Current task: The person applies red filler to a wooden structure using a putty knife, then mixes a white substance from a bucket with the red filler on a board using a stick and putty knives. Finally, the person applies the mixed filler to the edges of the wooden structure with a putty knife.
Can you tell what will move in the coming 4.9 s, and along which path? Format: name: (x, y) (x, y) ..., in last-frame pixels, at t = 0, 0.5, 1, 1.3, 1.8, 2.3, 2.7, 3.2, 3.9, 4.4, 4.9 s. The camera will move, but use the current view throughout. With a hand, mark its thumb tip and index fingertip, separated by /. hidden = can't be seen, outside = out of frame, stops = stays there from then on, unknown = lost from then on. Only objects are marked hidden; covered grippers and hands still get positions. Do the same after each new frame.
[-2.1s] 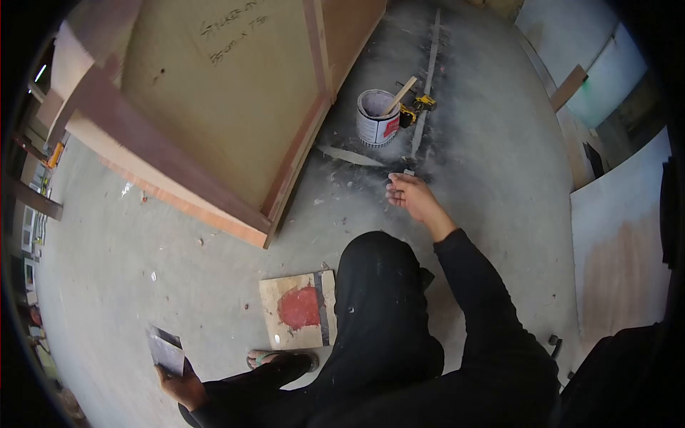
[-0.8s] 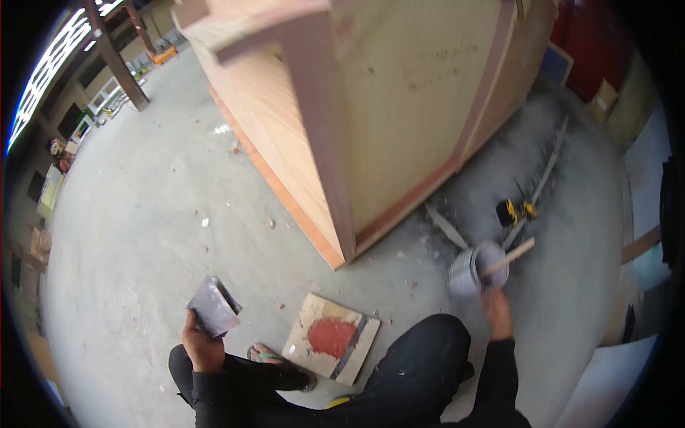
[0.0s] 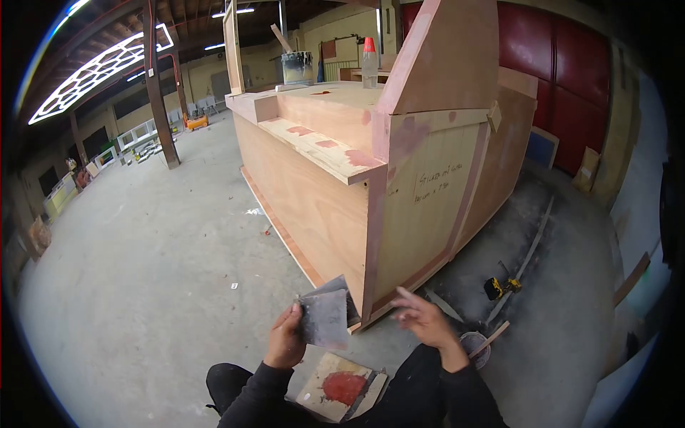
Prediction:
wide metal putty knife: (324, 318) (309, 320) (265, 278) (254, 300) (251, 346) (228, 339) (221, 300) (227, 216) (209, 181) (276, 312) (318, 386)
wide metal putty knife: (342, 294) (346, 278) (326, 108) (318, 69) (331, 84) (330, 94) (330, 94) (335, 89) (283, 158) (344, 361) (350, 385)
left hand: (294, 304)/(313, 300) (278, 303)/(299, 298) (242, 279)/(251, 273) (236, 300)/(242, 302) (225, 341)/(238, 342) (198, 330)/(211, 339) (194, 293)/(208, 300) (206, 208)/(223, 212) (191, 178)/(205, 177) (264, 308)/(268, 310) (321, 394)/(315, 389)
right hand: (402, 313)/(397, 297) (361, 285)/(352, 280) (334, 101)/(327, 88) (342, 59)/(322, 58) (341, 79)/(331, 85) (336, 91)/(329, 95) (337, 90)/(329, 96) (339, 86)/(335, 91) (287, 165)/(278, 154) (346, 366)/(338, 362) (348, 379)/(347, 378)

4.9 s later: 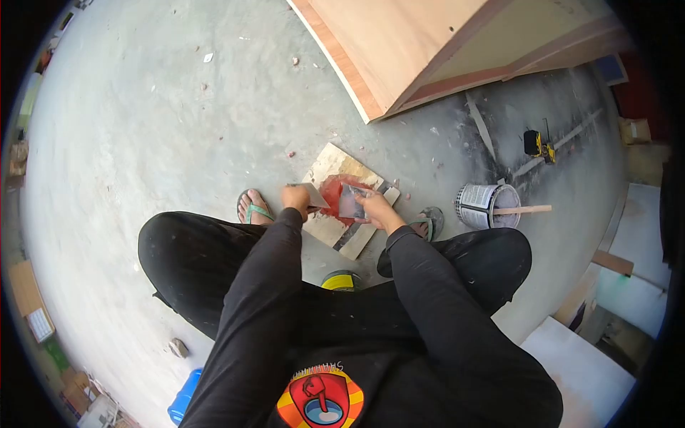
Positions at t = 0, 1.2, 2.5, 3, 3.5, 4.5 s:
wide metal putty knife: (311, 196) (314, 205) (312, 202) (315, 124) (346, 124) (354, 115)
wide metal putty knife: (354, 202) (350, 197) (356, 196) (378, 135) (391, 127) (488, 158)
left hand: (314, 208)/(307, 199) (310, 218)/(304, 208) (307, 191)/(302, 187) (293, 121)/(307, 113) (327, 115)/(336, 99) (326, 104)/(340, 83)
right hand: (354, 195)/(352, 190) (356, 201)/(355, 190) (365, 202)/(365, 191) (384, 142)/(375, 111) (403, 161)/(371, 138) (495, 172)/(495, 132)

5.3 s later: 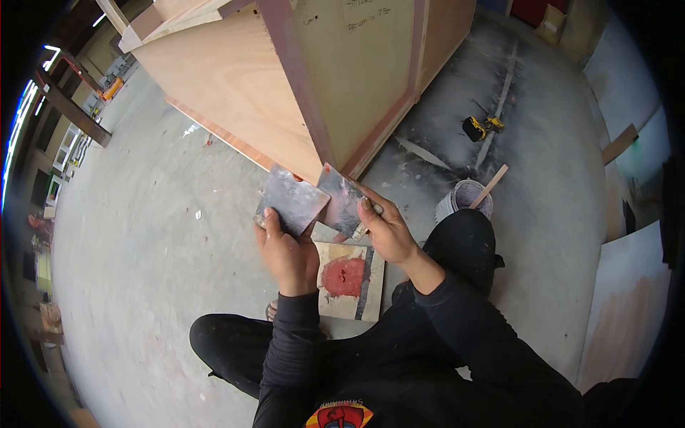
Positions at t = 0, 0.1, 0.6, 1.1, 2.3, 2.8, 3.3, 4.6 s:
wooden stirring stick: (489, 187) (489, 187) (489, 187) (489, 187) (489, 187) (489, 187) (489, 187) (480, 216)
wide metal putty knife: (292, 200) (293, 199) (295, 205) (356, 217) (238, 219) (355, 196) (439, 178) (311, 211)
wide metal putty knife: (345, 201) (343, 200) (344, 188) (428, 166) (492, 199) (484, 170) (442, 140) (307, 171)
left hand: (267, 209)/(268, 196) (269, 207)/(269, 195) (270, 210)/(272, 198) (339, 216)/(356, 207) (230, 225)/(232, 216) (352, 199)/(344, 181) (420, 163)/(427, 159) (288, 203)/(302, 185)
right hand: (357, 202)/(344, 179) (357, 202)/(344, 179) (353, 203)/(344, 177) (434, 205)/(440, 158) (494, 204)/(495, 198) (500, 177)/(491, 171) (482, 151)/(451, 149) (491, 210)/(491, 210)

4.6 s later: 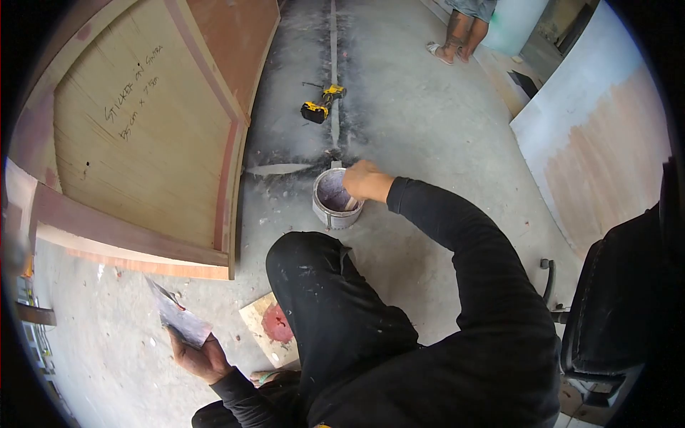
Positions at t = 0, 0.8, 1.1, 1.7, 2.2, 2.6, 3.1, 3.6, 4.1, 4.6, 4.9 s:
wooden stirring stick: (352, 200) (365, 200) (381, 210) (376, 220) (377, 222) (375, 220) hidden hidden hidden hidden hidden
wide metal putty knife: (187, 324) (187, 316) (187, 308) (190, 312) (191, 313) (195, 314) (165, 355) outside outside hidden hidden
wide metal putty knife: (163, 296) (168, 291) (168, 283) (170, 282) (170, 282) (174, 290) (134, 350) outside hidden hidden hidden
left hand: (168, 331)/(167, 309) (170, 325)/(171, 306) (170, 321)/(175, 302) (172, 324)/(174, 303) (174, 326)/(174, 304) (176, 328)/(175, 303) (156, 372)/(146, 350) outside outside unknown
right hand: (358, 190)/(359, 188) (396, 184)/(394, 181) (419, 217)/(419, 214) (406, 245)/(403, 239) (402, 247)/(401, 239) (403, 246)/(400, 240) (339, 264)/(337, 256) (305, 286)/(301, 278) (303, 285)/(298, 277) (315, 276)/(310, 266) (369, 248)/(366, 238)

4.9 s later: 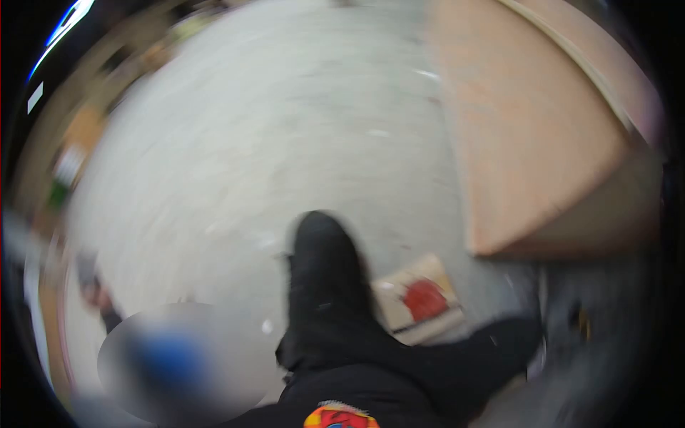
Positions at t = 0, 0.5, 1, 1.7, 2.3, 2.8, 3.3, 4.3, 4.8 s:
wooden stirring stick: hidden (499, 386) (520, 386) (532, 281) (528, 280) (528, 288) stops
wide metal putty knife: (87, 269) (293, 140) (501, 254) (497, 240) (493, 237) (492, 237) stops
wide metal putty knife: hidden hidden (524, 228) (517, 213) (516, 207) (516, 210) stops
left hand: (103, 268)/(94, 264) (296, 155)/(279, 130) (500, 230)/(510, 231) (486, 218)/(501, 223) (482, 214)/(498, 219) (484, 217)/(498, 221) (478, 217)/(494, 222) stops
right hand: (482, 384)/(489, 380) (473, 399)/(472, 398) (490, 402)/(492, 401) (548, 326)/(554, 313) (551, 322)/(554, 314) (549, 332)/(553, 324) (551, 336)/(555, 329) (545, 329)/(550, 323) (546, 334)/(550, 328)

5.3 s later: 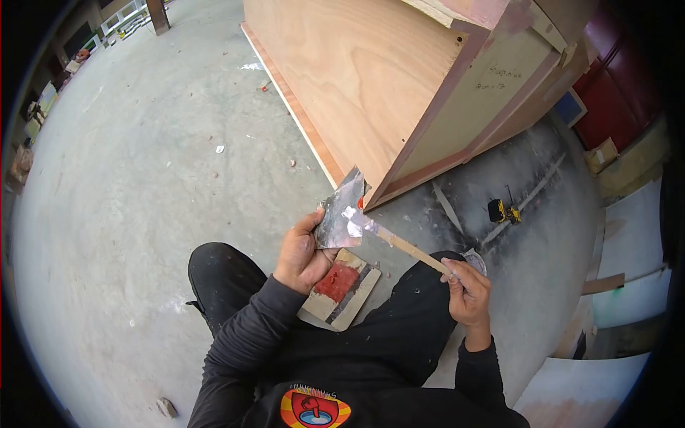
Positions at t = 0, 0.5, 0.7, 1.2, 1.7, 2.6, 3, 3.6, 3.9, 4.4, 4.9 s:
wooden stirring stick: (401, 244) (413, 242) (393, 236) (402, 235) (402, 247) (411, 250) (385, 242) (411, 262) (418, 245) (400, 248) (411, 255)
wide metal putty knife: (339, 223) (339, 224) (345, 230) (342, 226) (333, 222) (339, 223) (351, 244) (345, 231) (349, 232) (343, 234) (337, 224)
wide metal putty knife: (355, 182) (356, 181) (363, 186) (361, 181) (351, 182) (355, 186) (375, 201) (367, 194) (373, 195) (364, 196) (358, 189)
left hand: (319, 211)/(339, 206) (319, 211)/(340, 205) (322, 214)/(345, 210) (323, 213)/(342, 208) (314, 210)/(335, 203) (322, 208)/(339, 202) (337, 224)/(359, 219) (331, 217)/(352, 210) (334, 221)/(354, 218) (329, 222)/(350, 212) (322, 216)/(344, 208)
right hand: (451, 273)/(446, 260) (462, 273)/(454, 262) (444, 267)/(437, 253) (450, 269)/(442, 256) (456, 275)/(448, 262) (454, 290)/(450, 278) (438, 282)/(438, 271) (465, 293)/(463, 286) (461, 284)/(465, 273) (452, 282)/(455, 275) (462, 287)/(464, 277)

